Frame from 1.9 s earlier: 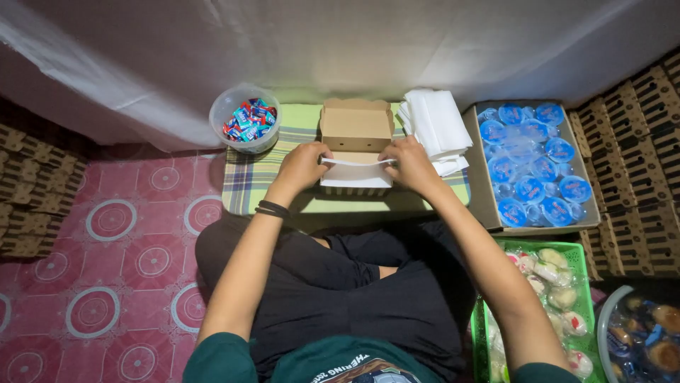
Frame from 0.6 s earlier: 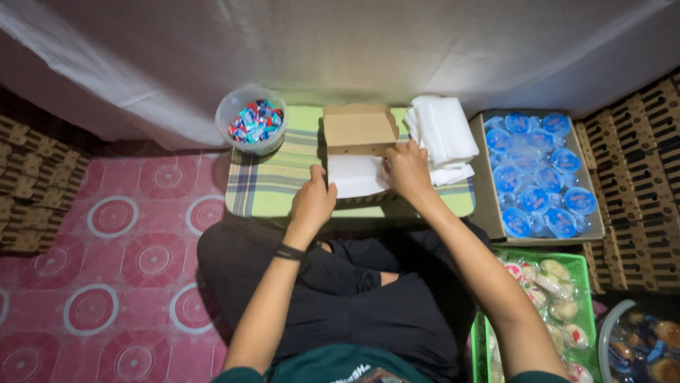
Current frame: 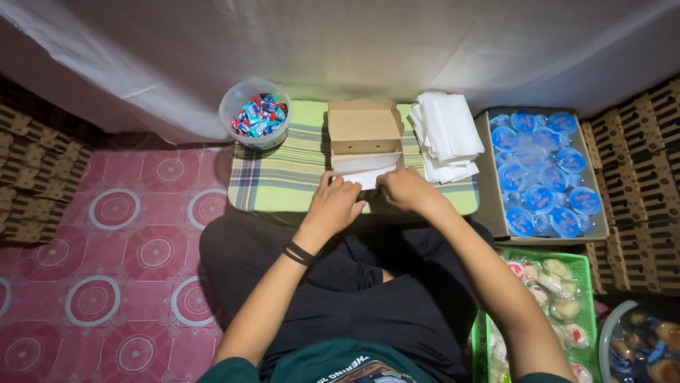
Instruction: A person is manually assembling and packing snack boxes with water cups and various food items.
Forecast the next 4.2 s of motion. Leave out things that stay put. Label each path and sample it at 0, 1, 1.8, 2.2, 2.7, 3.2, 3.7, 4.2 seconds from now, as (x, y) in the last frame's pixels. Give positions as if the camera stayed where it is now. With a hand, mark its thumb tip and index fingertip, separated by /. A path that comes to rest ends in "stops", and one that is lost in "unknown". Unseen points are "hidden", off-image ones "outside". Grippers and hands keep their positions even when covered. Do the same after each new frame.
left hand: (361, 205)/(354, 194) (361, 207)/(355, 198) (363, 204)/(354, 197) (365, 205)/(358, 190) (364, 184)/(353, 173) (369, 197)/(351, 173) (379, 198)/(354, 195) (367, 211)/(359, 199)
right hand: (386, 190)/(386, 190) (371, 154)/(372, 150) (370, 182)/(365, 171) (374, 176)/(370, 166) (375, 170)/(368, 167) (376, 170)/(371, 167) (378, 170)/(375, 164) (383, 171)/(382, 164)

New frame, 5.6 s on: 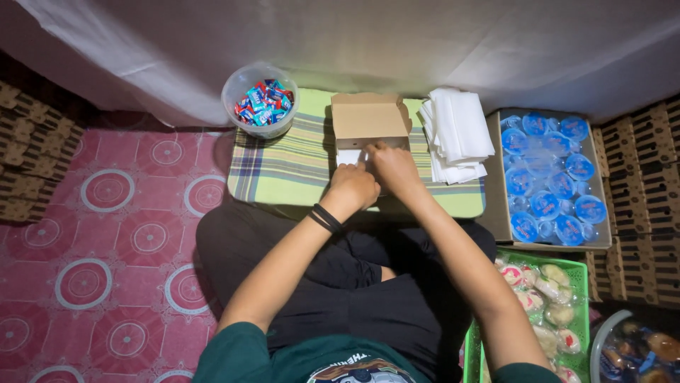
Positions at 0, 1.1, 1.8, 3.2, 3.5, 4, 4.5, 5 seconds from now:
white paper napkin: (359, 160) (360, 160) (360, 159) (377, 174) (375, 170) (367, 166) (376, 164) (377, 161)
left hand: (377, 184)/(363, 185) (375, 187)/(363, 184) (379, 189)/(366, 181) (371, 210)/(359, 191) (370, 206)/(362, 186) (367, 203)/(360, 190) (365, 197)/(361, 191) (368, 191)/(366, 184)
right hand: (379, 155)/(371, 149) (374, 164)/(372, 154) (375, 162)/(372, 154) (381, 210)/(386, 203) (382, 200)/(383, 183) (374, 177)/(373, 164) (376, 182)/(385, 194) (398, 186)/(386, 181)

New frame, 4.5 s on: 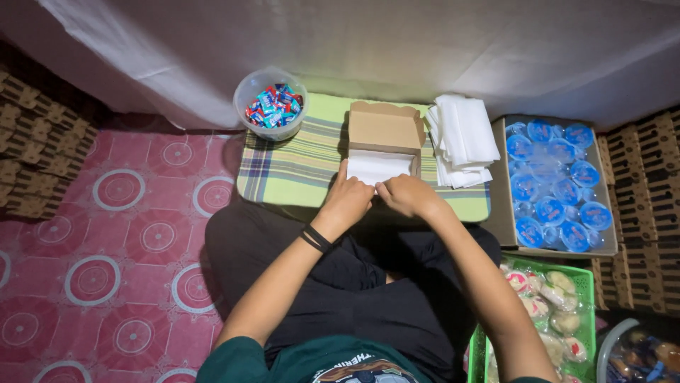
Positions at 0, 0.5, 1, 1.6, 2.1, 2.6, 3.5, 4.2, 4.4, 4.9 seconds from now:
brown cardboard snack box: (384, 151) (383, 145) (379, 133) (391, 143) stops
white paper napkin: (378, 168) (379, 164) (379, 152) (389, 164) stops
water cup with blue lid: (529, 233) (529, 233) (529, 233) (529, 233) (531, 227) (553, 226) (412, 168) (403, 156) (382, 163) (366, 164)
left hand: (368, 200)/(363, 195) (371, 195)/(368, 188) (363, 188)/(371, 172) (362, 190)/(355, 160) (363, 193)/(357, 162) (365, 198)/(358, 164) (408, 192)/(400, 149) (355, 167)/(343, 148) (353, 176)/(341, 154) (355, 179)/(353, 160)
right hand: (379, 186)/(388, 197) (400, 189)/(388, 185) (389, 186)/(380, 174) (548, 212)/(560, 207) (519, 235)/(538, 217) (540, 239)/(566, 217) (400, 179)/(432, 155) (398, 158)/(424, 138) (374, 159)/(393, 144) (361, 163)/(380, 152)

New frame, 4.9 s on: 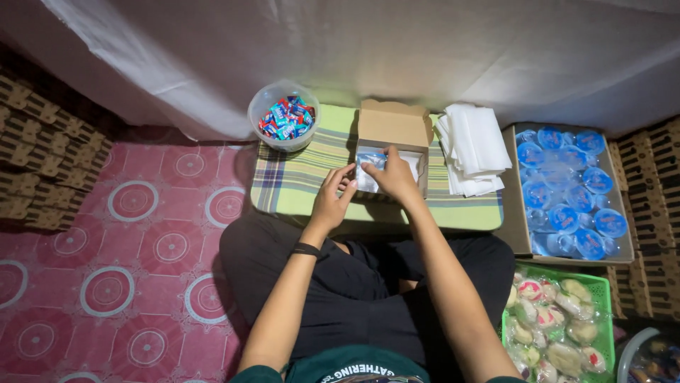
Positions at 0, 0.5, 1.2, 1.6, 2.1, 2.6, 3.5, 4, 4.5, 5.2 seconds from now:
blue wrapped candy: hidden hidden hidden hidden hidden hidden (357, 149) (379, 166) (391, 155) (368, 157)
left hand: (357, 183)/(355, 165) (357, 182)/(355, 167) (356, 182)/(354, 169) (354, 180)/(354, 168) (322, 142)/(324, 139) (290, 125)/(287, 127) (348, 157)/(354, 155) (370, 176)/(376, 175) (352, 185)/(352, 176) (354, 190)/(354, 176)
right hand: (364, 167)/(382, 156) (362, 172)/(378, 158) (425, 157)/(428, 156) (427, 171)/(426, 175) (429, 174)/(425, 177) (427, 176)/(425, 179) (444, 174)/(438, 175) (390, 172)/(390, 160) (400, 150)/(398, 158) (386, 139)/(382, 170)

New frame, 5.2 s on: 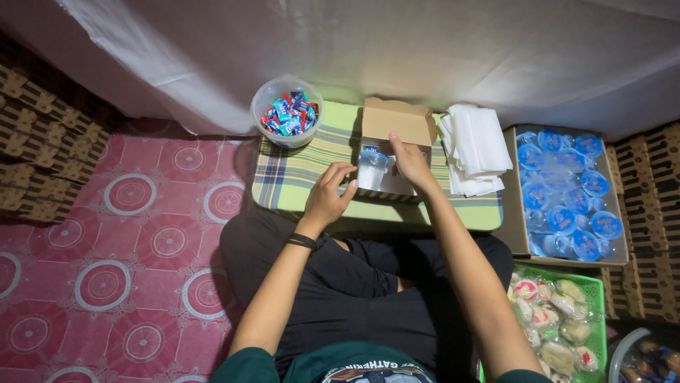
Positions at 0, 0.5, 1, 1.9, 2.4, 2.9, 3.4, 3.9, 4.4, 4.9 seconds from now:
thin clear straw: hidden hidden hidden hidden hidden hidden hidden (473, 185) (427, 177) (410, 170)
left hand: (358, 183)/(357, 169) (359, 182)/(357, 168) (358, 181)/(359, 168) (354, 179)/(350, 165) (353, 176)/(348, 163) (355, 176)/(349, 163) (356, 178)/(352, 163) (360, 182)/(354, 165) (360, 183)/(354, 168) (347, 170)/(346, 164)
right hand: (390, 134)/(384, 165) (382, 141)/(383, 164) (380, 133)/(382, 162) (430, 192)/(432, 182) (566, 215)/(569, 206) (555, 220)/(554, 208) (566, 226)/(569, 220) (474, 177)/(478, 174) (440, 165)/(443, 157) (420, 159)/(421, 155)

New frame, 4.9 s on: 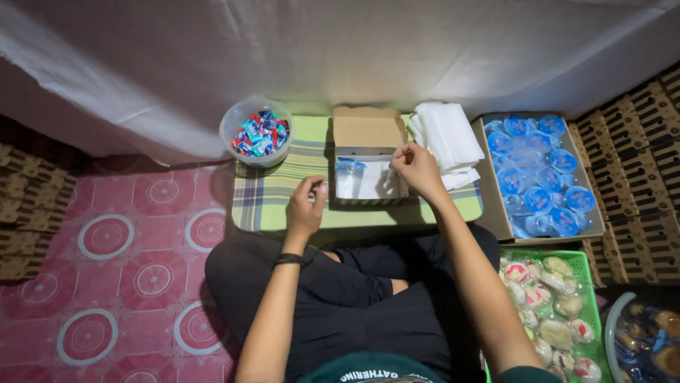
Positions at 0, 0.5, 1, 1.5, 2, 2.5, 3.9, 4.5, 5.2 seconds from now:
thin clear straw: (387, 176) (386, 179) (401, 171) (381, 173) (363, 170) hidden hidden hidden hidden
left hand: (326, 186)/(324, 180) (322, 189)/(322, 183) (319, 191)/(321, 185) (319, 192)/(320, 187) (320, 195)/(320, 189) (321, 196)/(320, 189) (335, 202)/(331, 187) (336, 204)/(335, 198) (332, 205)/(333, 200)
right hand: (395, 164)/(395, 160) (396, 176)/(389, 173) (407, 164)/(407, 158) (392, 171)/(392, 172) (370, 161)/(365, 154) (380, 167)/(377, 170) (406, 186)/(403, 187) (408, 189)/(405, 189) (409, 189)/(407, 192)

